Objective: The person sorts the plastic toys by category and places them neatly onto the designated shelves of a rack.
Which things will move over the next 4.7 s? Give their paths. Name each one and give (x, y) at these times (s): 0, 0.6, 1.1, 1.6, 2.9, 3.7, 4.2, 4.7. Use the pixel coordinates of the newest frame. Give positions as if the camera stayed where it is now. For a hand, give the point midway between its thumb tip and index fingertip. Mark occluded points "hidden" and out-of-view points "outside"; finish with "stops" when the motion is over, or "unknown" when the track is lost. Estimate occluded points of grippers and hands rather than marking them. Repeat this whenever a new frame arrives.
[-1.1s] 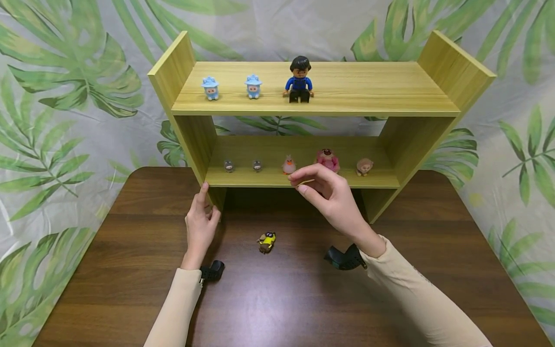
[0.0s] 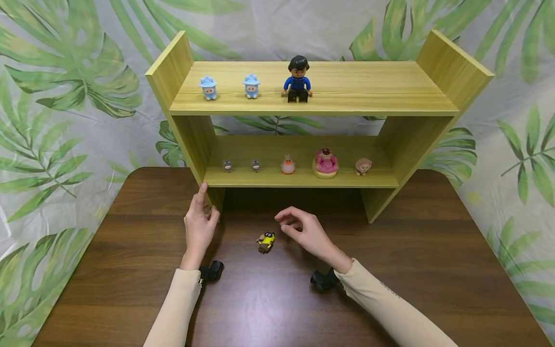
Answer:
yellow minion figurine: (266, 242) (266, 242) (266, 240) (266, 239) (271, 239) (291, 227) (300, 217) (312, 205)
right hand: (283, 222) (275, 234) (271, 237) (268, 239) (274, 240) (292, 228) (302, 217) (314, 204)

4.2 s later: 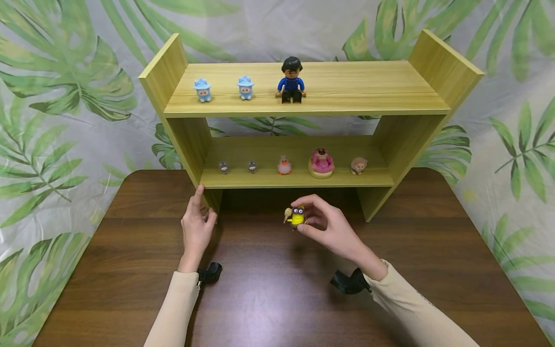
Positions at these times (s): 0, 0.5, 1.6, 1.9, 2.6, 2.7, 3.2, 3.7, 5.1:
yellow minion figurine: (297, 217) (308, 205) (325, 178) (331, 168) (339, 144) (342, 139) (345, 123) (353, 108) (362, 81)
right hand: (298, 217) (310, 204) (329, 177) (335, 166) (343, 142) (345, 138) (349, 122) (357, 107) (364, 76)

